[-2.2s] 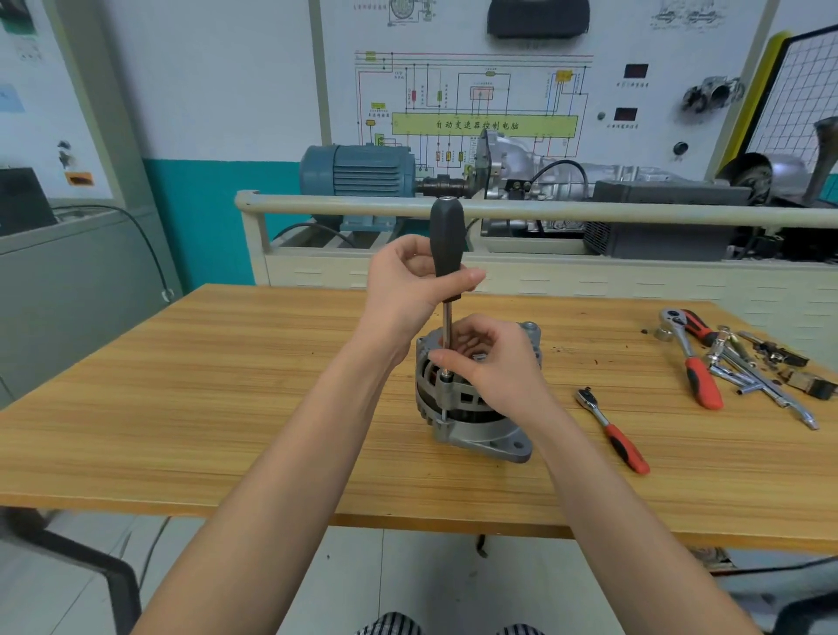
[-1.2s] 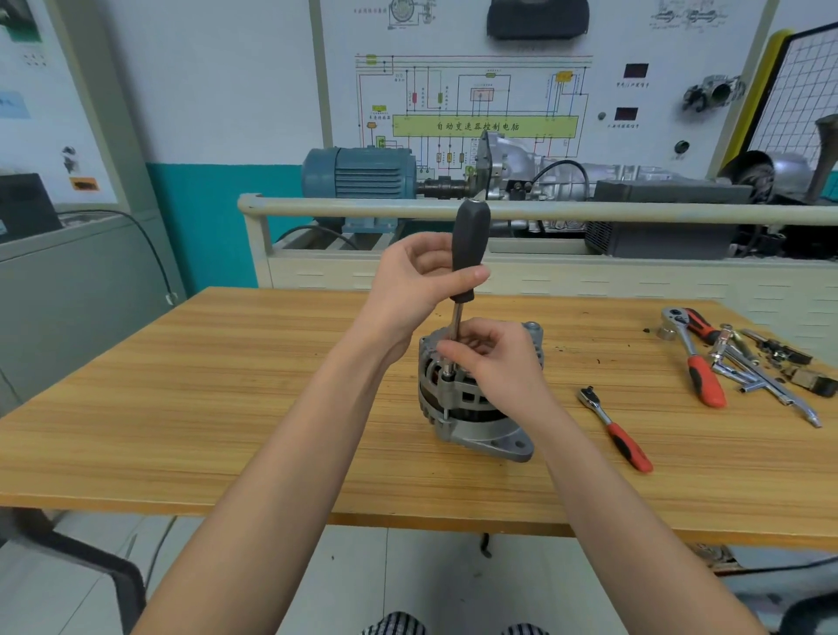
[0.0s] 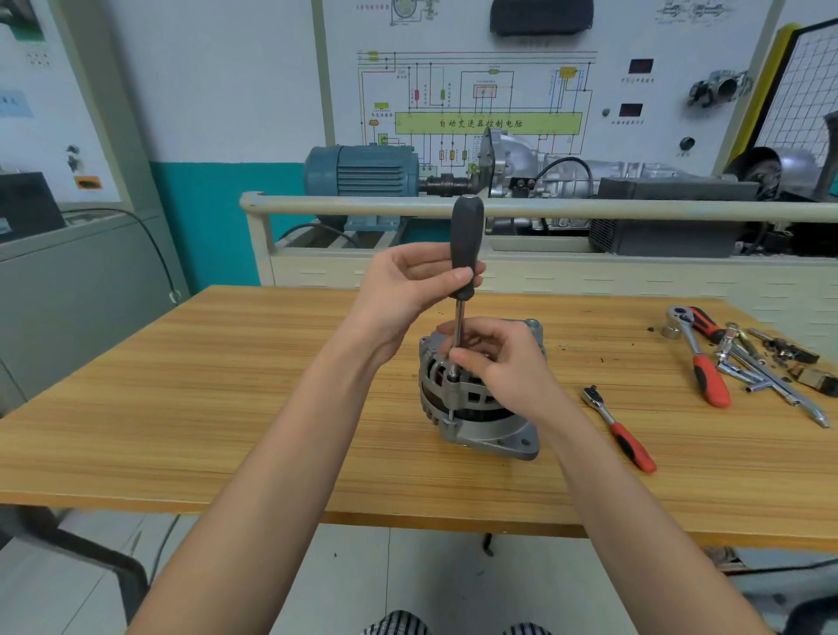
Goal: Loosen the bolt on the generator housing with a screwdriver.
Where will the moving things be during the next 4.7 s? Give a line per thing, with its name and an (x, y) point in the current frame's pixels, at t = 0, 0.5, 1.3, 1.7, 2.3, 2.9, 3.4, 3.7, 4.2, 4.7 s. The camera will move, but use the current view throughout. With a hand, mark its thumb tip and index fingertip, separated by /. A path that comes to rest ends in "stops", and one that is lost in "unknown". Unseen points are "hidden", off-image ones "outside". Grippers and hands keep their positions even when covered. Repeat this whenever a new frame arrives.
left hand: (469, 278)/(470, 253) (488, 283)/(480, 264) (485, 280)/(495, 259) (494, 282)/(479, 265) (484, 282)/(496, 263) (482, 283)/(489, 263) (488, 288)/(484, 265) (475, 280)/(490, 263) stops

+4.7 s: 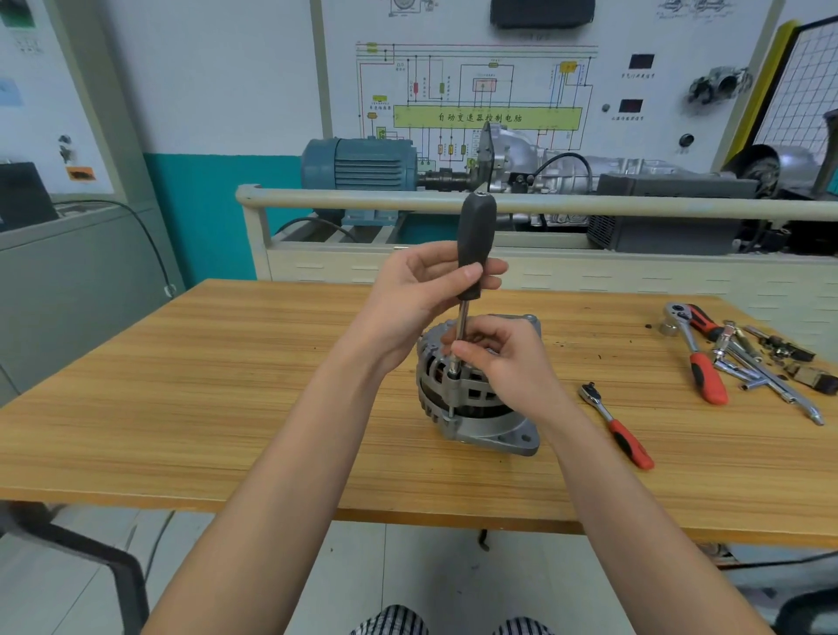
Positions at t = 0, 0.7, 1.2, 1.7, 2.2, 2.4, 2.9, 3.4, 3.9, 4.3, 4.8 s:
left hand: (475, 274)/(487, 254) (480, 278)/(468, 249) (488, 281)/(471, 257) (483, 276)/(468, 245) (487, 279)/(481, 253) (483, 279)/(493, 258) (486, 285)/(492, 259) (475, 279)/(484, 255) (465, 280)/(474, 255) (469, 287)/(477, 265) (470, 288)/(475, 266)

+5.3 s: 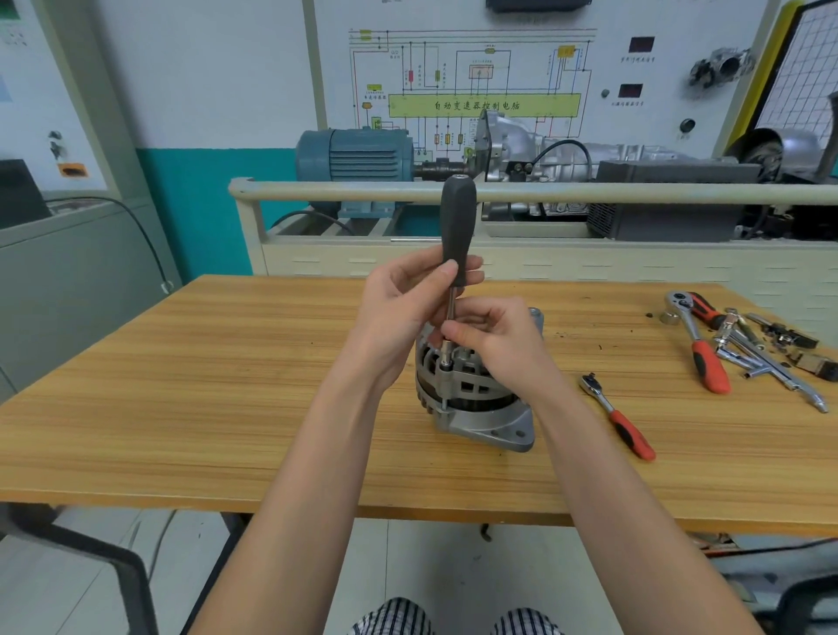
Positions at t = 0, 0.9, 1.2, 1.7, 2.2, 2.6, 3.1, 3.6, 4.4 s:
left hand: (455, 271)/(465, 255) (451, 268)/(457, 243) (462, 271)/(444, 241) (461, 268)/(445, 238) (462, 277)/(447, 246) (464, 286)/(440, 259) (461, 294)/(449, 268) (459, 309)/(446, 281) (454, 302)/(447, 282)
right hand: (438, 326)/(430, 324) (428, 329)/(428, 323) (419, 333)/(425, 318) (419, 335)/(427, 318) (418, 332)/(428, 322) (421, 329)/(424, 315) (422, 329)/(424, 316) (429, 329)/(422, 311) (438, 321)/(422, 307)

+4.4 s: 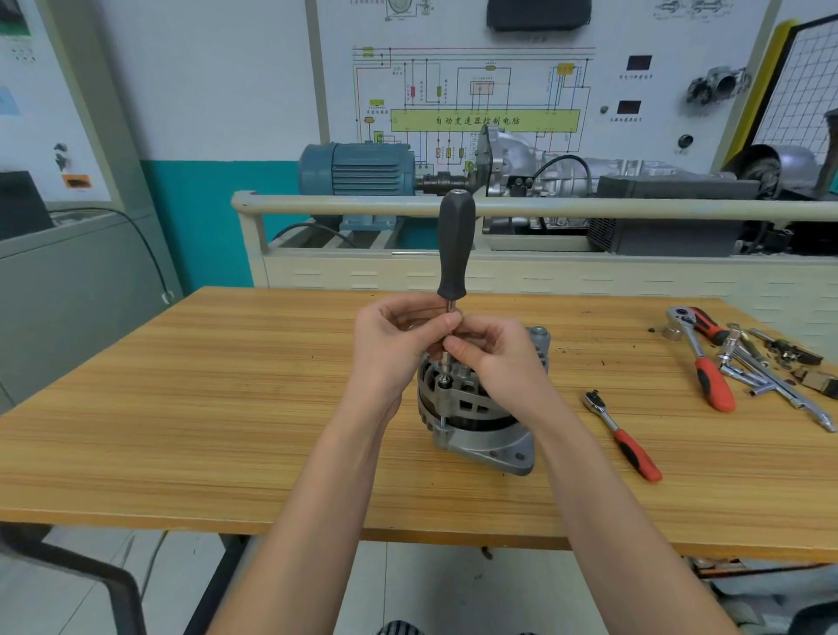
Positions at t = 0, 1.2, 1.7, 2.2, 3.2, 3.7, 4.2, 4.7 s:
black-handled socket screwdriver: (453, 278) (449, 282) (462, 273) (463, 269) (390, 206) (421, 232) (429, 255) (386, 233)
long steel bolt: (444, 411) (444, 411) (444, 411) (446, 406) (471, 310) (499, 319) (491, 321) (491, 327)
left hand: (458, 321)/(451, 300) (447, 325)/(449, 307) (457, 316)/(458, 298) (456, 310)/(461, 294) (409, 227)/(416, 218) (441, 248)/(450, 244) (447, 253)/(460, 268) (393, 229)/(418, 242)
right hand: (441, 339)/(425, 326) (434, 348)/(428, 335) (445, 338)/(434, 328) (446, 333)/(437, 318) (465, 318)/(458, 314) (500, 321)/(486, 334) (482, 318)/(471, 331) (490, 322)/(478, 315)

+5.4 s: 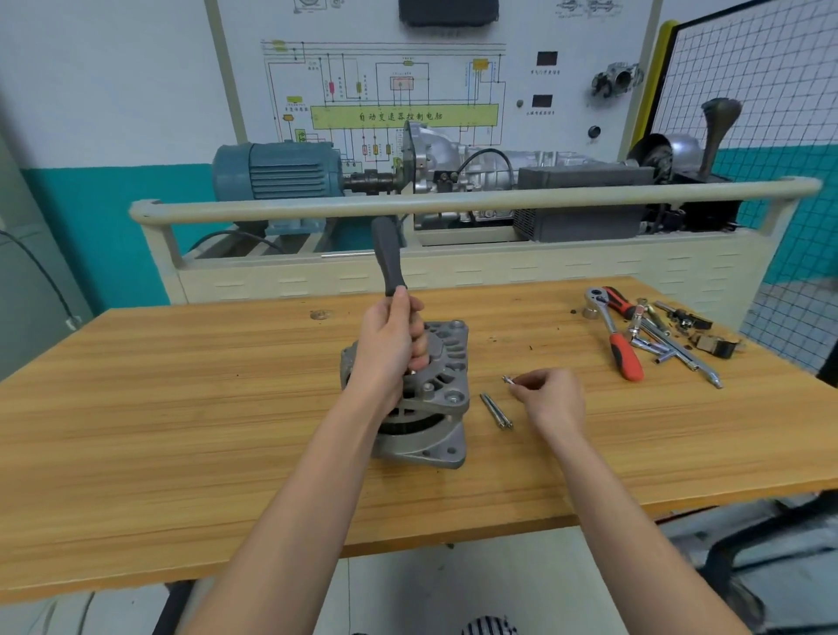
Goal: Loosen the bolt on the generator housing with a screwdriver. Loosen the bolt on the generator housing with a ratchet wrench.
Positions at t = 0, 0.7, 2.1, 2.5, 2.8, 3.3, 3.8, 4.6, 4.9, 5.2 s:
black-handled socket screwdriver: (394, 285) (388, 287) (329, 286) (369, 296) (379, 299) (363, 262) (362, 287) (361, 299) (362, 297) (358, 272)
small red-handled ratchet wrench: (543, 419) (543, 419) (543, 419) (543, 419) (531, 402) (506, 288) (480, 266) (474, 265) (471, 267) (434, 188)
silver generator (alternator): (416, 393) (416, 393) (401, 406) (408, 404) stops
long steel bolt: (513, 384) (510, 398) hidden (498, 411) stops
left hand: (404, 289)/(422, 307) (396, 291)/(414, 310) (357, 281)/(340, 317) (395, 301)/(380, 341) (404, 304)/(389, 340) (412, 252)/(369, 296) (387, 278)/(360, 323) (385, 311)/(345, 320) (389, 316)/(355, 321) (392, 280)/(355, 294)
right hand: (510, 383)/(514, 380) (509, 403)/(500, 395) (405, 369)/(399, 348) (518, 353)/(512, 342) (523, 398)/(531, 384) (495, 207)/(469, 223) (431, 198)/(422, 221) (425, 203)/(417, 227) (419, 209)/(415, 232) (440, 160)/(424, 157)

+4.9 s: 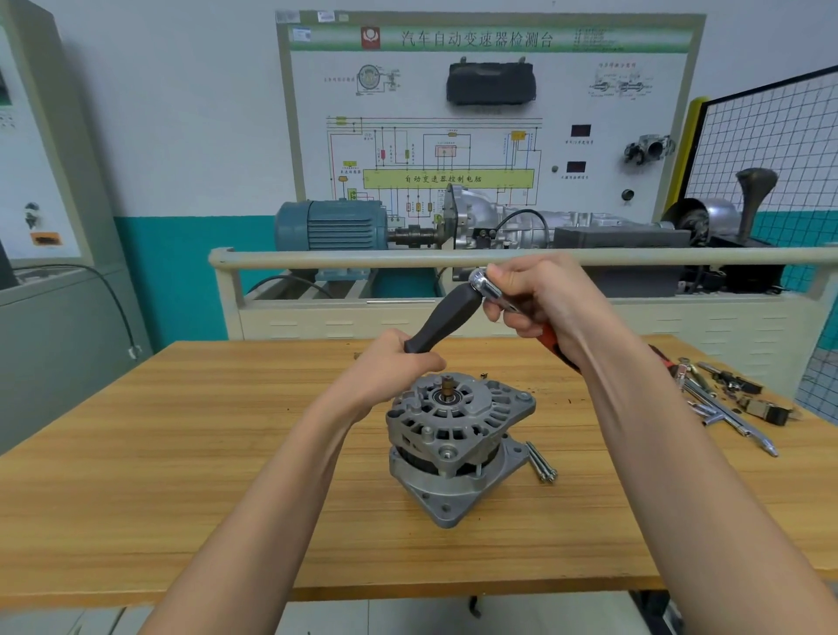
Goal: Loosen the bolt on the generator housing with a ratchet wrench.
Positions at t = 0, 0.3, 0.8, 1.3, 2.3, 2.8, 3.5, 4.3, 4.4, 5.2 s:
black-handled socket screwdriver: (422, 343) (420, 321) (471, 322) (489, 340) (457, 354) (446, 358) (434, 345) (422, 348) stops
small red-handled ratchet wrench: (534, 323) (511, 261) (577, 266) (583, 280) (529, 279) (527, 284) (495, 296) (481, 274) stops
left hand: (444, 362)/(415, 364) (448, 329)/(417, 340) (488, 361)/(482, 352) (433, 379)/(452, 367) (434, 384)/(450, 382) (419, 325)/(443, 328) (423, 312)/(447, 365) (473, 319)/(424, 337) (468, 318)/(426, 337) (473, 325)/(446, 341)
right hand: (480, 270)/(475, 289) (504, 233)/(489, 229) (460, 291)/(455, 288) (476, 305)/(468, 310) (454, 315)/(435, 330) (434, 314)/(418, 332) (519, 261)/(511, 315) (519, 231)/(538, 272) (517, 230)/(538, 271) (530, 241)/(550, 284)

